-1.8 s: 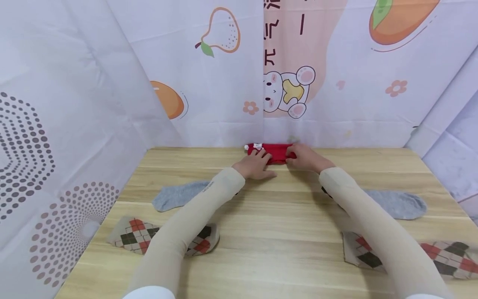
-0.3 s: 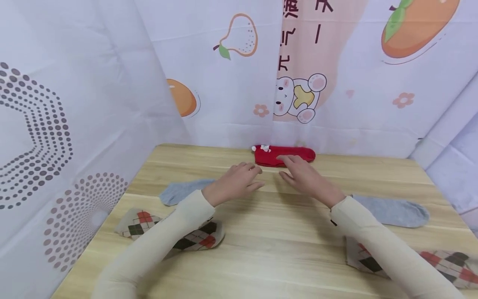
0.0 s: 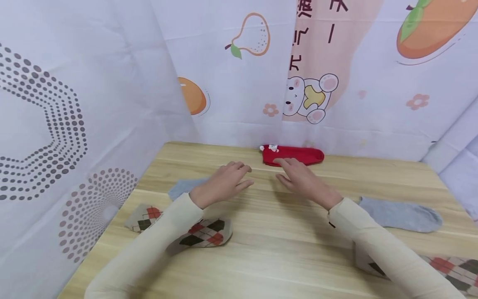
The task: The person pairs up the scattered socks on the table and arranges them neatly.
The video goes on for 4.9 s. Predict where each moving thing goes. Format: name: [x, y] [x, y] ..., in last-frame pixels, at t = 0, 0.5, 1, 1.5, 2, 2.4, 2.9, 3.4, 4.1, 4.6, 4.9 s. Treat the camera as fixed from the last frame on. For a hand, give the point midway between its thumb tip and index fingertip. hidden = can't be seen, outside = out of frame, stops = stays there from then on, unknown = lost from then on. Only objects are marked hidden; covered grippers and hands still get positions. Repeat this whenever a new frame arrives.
grey ankle sock: [187, 188] [187, 188] [187, 188] [187, 188] [187, 188] [199, 189] [202, 188] [206, 184] [217, 185] [226, 185] [233, 185]
left hand: [251, 179] [226, 182] [201, 185] [181, 183] [172, 185] [176, 186] [178, 185] [179, 187] [188, 187] [194, 187] [200, 186]
right hand: [274, 171] [255, 176] [236, 180] [228, 178] [222, 180] [221, 186] [226, 181] [235, 182] [249, 185] [258, 186] [265, 186]

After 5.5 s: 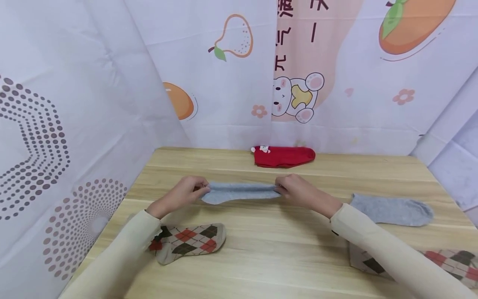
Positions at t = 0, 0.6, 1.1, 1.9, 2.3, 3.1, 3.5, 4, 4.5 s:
grey ankle sock: [240, 192] [264, 193] [279, 195] [293, 192] [294, 194] [292, 190] stops
left hand: [207, 193] [229, 192] [242, 192] [257, 189] [257, 193] [270, 190] [289, 192] [312, 192] [341, 198]
right hand: [275, 193] [299, 195] [309, 194] [317, 193] [316, 192] [336, 193] [356, 193] [376, 194] [400, 197]

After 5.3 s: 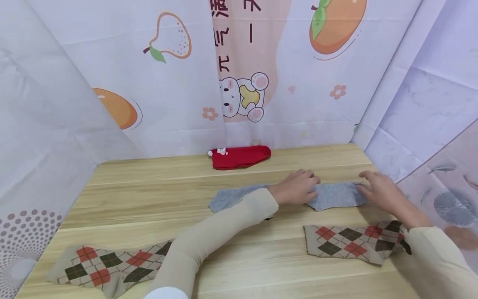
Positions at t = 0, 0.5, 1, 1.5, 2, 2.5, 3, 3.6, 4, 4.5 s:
grey ankle sock: [343, 195] [343, 195] [338, 199] [333, 196] [318, 193] [295, 193] [273, 188] [257, 181] [243, 188] [228, 183]
left hand: [318, 189] [309, 194] [306, 193] [301, 192] [284, 190] [266, 191] [255, 190] [244, 186] [231, 189] [218, 191]
right hand: [359, 182] [357, 192] [361, 194] [368, 192] [360, 191] [345, 189] [333, 187] [322, 184] [309, 184] [295, 182]

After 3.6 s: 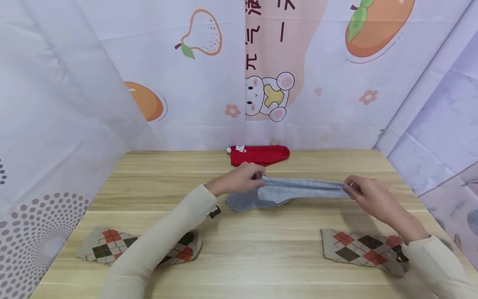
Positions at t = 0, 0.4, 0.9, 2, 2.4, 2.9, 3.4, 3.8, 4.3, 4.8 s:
grey ankle sock: [302, 189] [290, 189] [275, 189] [261, 195] [261, 196] [260, 196] [260, 195] [261, 195] [260, 192] [261, 186]
left hand: [264, 186] [252, 188] [239, 188] [233, 192] [236, 191] [244, 217] [245, 219] [245, 218] [246, 215] [247, 206]
right hand: [345, 190] [331, 189] [316, 185] [290, 189] [292, 189] [276, 210] [275, 212] [274, 211] [273, 206] [273, 199]

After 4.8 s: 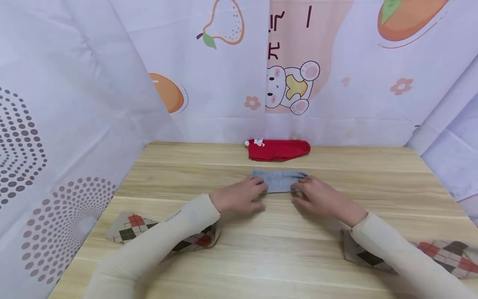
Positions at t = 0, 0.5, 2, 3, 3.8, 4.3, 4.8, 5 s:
grey ankle sock: [279, 181] [280, 172] stops
beige argyle sock: [149, 227] [149, 227] [149, 227] [149, 227] [149, 227] [154, 249] [161, 243] [168, 241]
left hand: [265, 201] [266, 189] [247, 189] [171, 210] [119, 225] [122, 227] [124, 224] [127, 224]
right hand: [291, 196] [291, 186] [252, 196] [213, 222] [207, 247] [211, 248] [224, 233] [232, 230]

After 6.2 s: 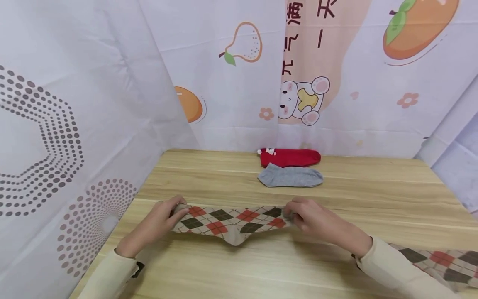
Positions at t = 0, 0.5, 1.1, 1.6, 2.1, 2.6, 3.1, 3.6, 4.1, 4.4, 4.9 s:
beige argyle sock: [233, 223] [251, 218] [278, 211] [301, 203] [314, 201] [314, 200] [315, 201] [326, 203] stops
left hand: [184, 213] [200, 209] [226, 202] [247, 196] [257, 194] [256, 197] [255, 196] [265, 196] [286, 206] [299, 210] [324, 218]
right hand: [291, 219] [307, 215] [332, 210] [351, 206] [359, 204] [355, 205] [355, 210] [373, 205] [407, 219] [425, 228] [455, 242]

